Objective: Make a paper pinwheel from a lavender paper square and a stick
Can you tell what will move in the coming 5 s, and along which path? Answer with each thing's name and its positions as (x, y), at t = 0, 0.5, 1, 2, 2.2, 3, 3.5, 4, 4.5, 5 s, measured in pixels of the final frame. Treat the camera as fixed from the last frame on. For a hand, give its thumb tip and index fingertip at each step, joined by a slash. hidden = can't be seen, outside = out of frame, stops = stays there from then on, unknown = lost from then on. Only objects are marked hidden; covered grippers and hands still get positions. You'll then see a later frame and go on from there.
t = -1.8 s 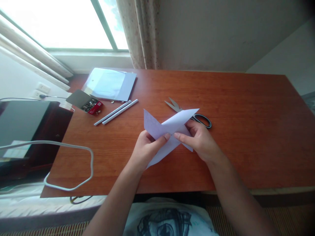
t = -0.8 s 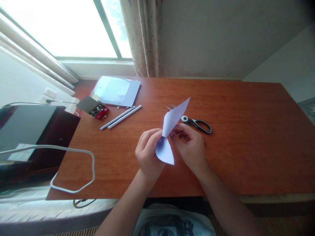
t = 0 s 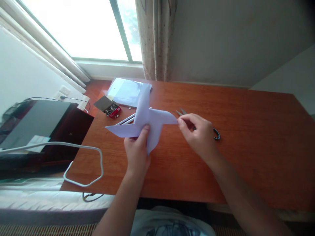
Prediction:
lavender paper pinwheel: (145, 123) (140, 123) (140, 124) (160, 106) (163, 108) (172, 113) (172, 113) stops
white rolled paper stick: (132, 121) (129, 122) (170, 117) (197, 130) (198, 127) (180, 121) (180, 120) (186, 131) (183, 131) (183, 133)
right hand: (178, 122)/(176, 125) (151, 112)/(152, 113) (180, 116)/(182, 114) (197, 119)/(196, 119) (195, 118)/(189, 117) (180, 125)/(181, 123) (180, 125)/(180, 122) (186, 119)/(179, 124) (184, 121)/(180, 121) (180, 124)/(179, 120)

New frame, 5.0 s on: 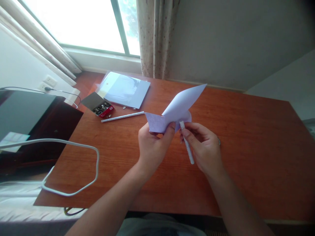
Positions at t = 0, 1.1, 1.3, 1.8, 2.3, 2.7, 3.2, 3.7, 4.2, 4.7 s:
lavender paper pinwheel: (171, 117) (172, 117) (172, 117) (171, 117) (172, 118) (172, 118) (172, 119) (174, 124) (174, 129) (174, 129)
white rolled paper stick: (187, 143) (188, 143) (181, 130) (182, 129) (182, 128) (180, 129) (181, 129) (187, 135) (186, 137) (186, 138)
left hand: (174, 125)/(168, 134) (175, 126)/(169, 132) (175, 125)/(169, 133) (174, 125)/(169, 131) (175, 126)/(170, 132) (176, 127)/(171, 134) (176, 127)/(170, 135) (180, 130)/(178, 136) (180, 135)/(183, 138) (179, 136)/(181, 138)
right hand: (182, 131)/(181, 126) (183, 130)/(181, 128) (181, 132)/(181, 129) (183, 130)/(180, 127) (181, 132)/(182, 130) (179, 132)/(180, 130) (181, 133)/(181, 130) (185, 137)/(185, 132) (184, 140)/(187, 135) (184, 140)/(185, 136)

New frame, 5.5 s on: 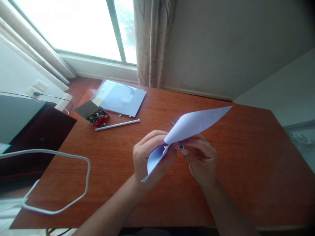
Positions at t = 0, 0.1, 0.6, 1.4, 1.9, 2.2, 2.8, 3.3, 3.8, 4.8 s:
lavender paper pinwheel: (170, 139) (170, 139) (172, 143) (172, 143) (174, 143) (173, 144) (175, 148) (169, 142) stops

